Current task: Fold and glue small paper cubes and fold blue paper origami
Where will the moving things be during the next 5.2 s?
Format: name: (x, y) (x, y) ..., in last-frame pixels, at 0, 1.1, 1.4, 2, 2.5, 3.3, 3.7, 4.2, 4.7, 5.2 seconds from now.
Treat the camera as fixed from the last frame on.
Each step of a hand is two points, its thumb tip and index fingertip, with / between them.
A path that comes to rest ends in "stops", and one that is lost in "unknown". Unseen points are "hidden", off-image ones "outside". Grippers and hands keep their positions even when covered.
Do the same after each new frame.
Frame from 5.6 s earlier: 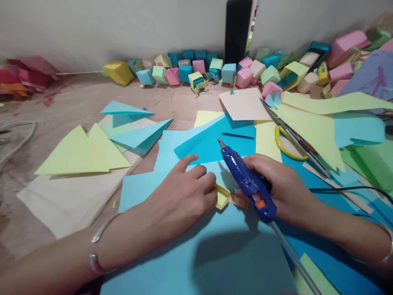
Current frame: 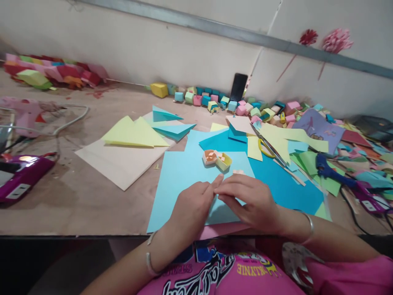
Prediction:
left hand: (210, 192)/(221, 180) (208, 189)/(218, 174) (207, 189)/(218, 174) (205, 188)/(214, 170) (211, 188)/(214, 169) (214, 189)/(215, 191) (209, 193)/(210, 201) (207, 197)/(206, 205) (214, 209)/(213, 214) (229, 259)/(261, 265)
right hand: (222, 197)/(214, 198) (227, 191)/(221, 199) (226, 190)/(224, 201) (218, 190)/(214, 197) (219, 179)/(225, 187) (214, 189)/(213, 195) (209, 199)/(210, 195) (209, 200)/(208, 194) (210, 215)/(206, 201) (204, 198)/(220, 206)

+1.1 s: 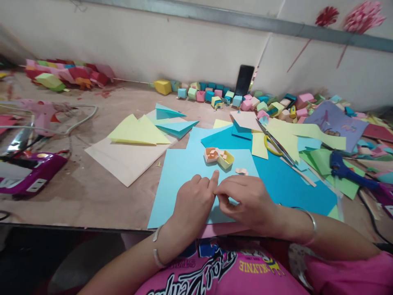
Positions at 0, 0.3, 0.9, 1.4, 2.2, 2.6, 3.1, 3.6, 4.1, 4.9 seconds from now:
left hand: (208, 188)/(218, 173) (207, 188)/(218, 173) (205, 186)/(214, 169) (210, 187)/(214, 167) (211, 189)/(212, 191) (207, 193)/(208, 201) (204, 197)/(203, 205) (212, 209)/(210, 215) (221, 264)/(255, 275) (209, 159)/(210, 148)
right hand: (225, 191)/(219, 200) (224, 191)/(222, 201) (215, 190)/(211, 197) (218, 178)/(224, 187) (211, 189)/(212, 195) (206, 199)/(209, 194) (206, 200)/(206, 193) (208, 215)/(205, 200) (202, 197)/(219, 206) (229, 161)/(228, 156)

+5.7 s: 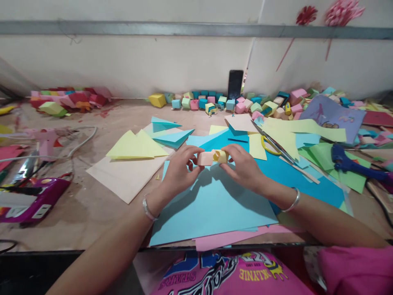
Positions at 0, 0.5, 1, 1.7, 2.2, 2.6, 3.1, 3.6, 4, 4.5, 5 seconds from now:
left hand: (201, 165)/(205, 154) (207, 164)/(208, 153) (206, 166)/(209, 156) (208, 164)/(207, 156) (206, 167)/(209, 154) (211, 170)/(211, 158) (213, 178)/(213, 164) (208, 172)/(209, 154) (204, 166)/(210, 157) (204, 167)/(209, 160) (204, 165)/(210, 160)
right hand: (223, 164)/(220, 155) (223, 168)/(213, 156) (220, 168)/(214, 157) (219, 164)/(214, 153) (218, 167)/(214, 154) (218, 170)/(214, 157) (220, 167)/(221, 158) (218, 170)/(218, 150) stops

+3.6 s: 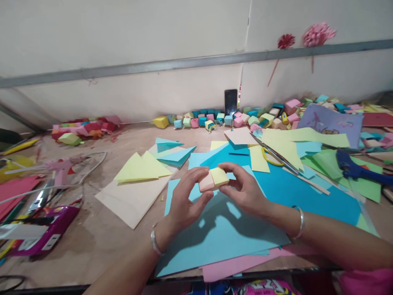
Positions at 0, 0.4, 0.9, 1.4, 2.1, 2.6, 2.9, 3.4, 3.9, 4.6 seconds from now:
left hand: (211, 191)/(211, 173) (207, 185)/(212, 176) (206, 186)/(211, 179) (207, 185)/(212, 179) (210, 182)/(210, 171) (210, 186)/(211, 163) (217, 189)/(213, 174) (220, 193)/(213, 169) (217, 189)/(211, 173) (215, 191)/(214, 179)
right hand: (221, 188)/(219, 168) (222, 188)/(220, 170) (222, 188)/(219, 171) (221, 189)/(218, 171) (221, 188)/(219, 173) (218, 184)/(216, 174) (218, 189)/(212, 185) (218, 189)/(215, 180) (220, 183)/(219, 173) (219, 183)/(221, 176)

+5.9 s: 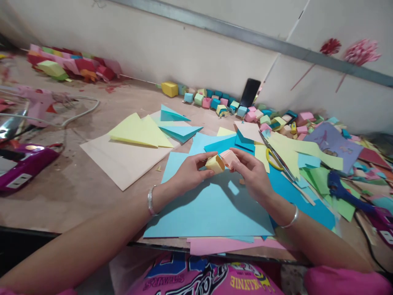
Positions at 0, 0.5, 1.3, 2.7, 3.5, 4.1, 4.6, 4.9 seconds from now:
yellow and peach hinged paper box: (222, 161) (219, 164) (220, 166) (223, 171) stops
left hand: (214, 174)/(221, 155) (216, 174)/(219, 159) (216, 177)/(221, 158) (222, 182)/(228, 166) (223, 185)/(225, 166) stops
right hand: (233, 160)/(229, 149) (227, 166)/(225, 151) (226, 170)/(225, 164) (228, 166)/(221, 161) (228, 167)/(221, 165) (231, 166)/(226, 161) (230, 166)/(226, 170) (230, 166)/(227, 170)

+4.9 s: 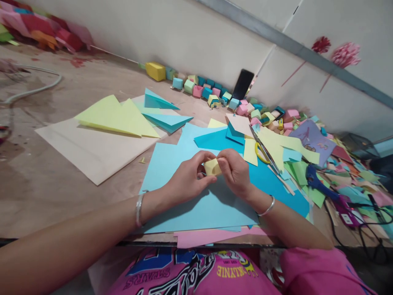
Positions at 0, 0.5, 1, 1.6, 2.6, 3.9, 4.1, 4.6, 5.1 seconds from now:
yellow and peach hinged paper box: (213, 167) (211, 159) (200, 156) (202, 156) (209, 158) (205, 158) (205, 155) (207, 156) (209, 157)
left hand: (216, 179)/(216, 162) (210, 167)/(209, 151) (207, 162)/(206, 153) (203, 161)/(209, 150) (208, 164)/(213, 147) (214, 172)/(206, 144) (213, 169)/(206, 143) (213, 171)/(208, 145) (211, 170)/(212, 146)
right hand: (221, 159)/(217, 164) (213, 171)/(214, 146) (210, 173)/(207, 151) (208, 170)/(207, 149) (211, 166)/(217, 144) (212, 172)/(211, 145) (215, 166)/(212, 142) (212, 168)/(212, 143) (212, 167)/(213, 144)

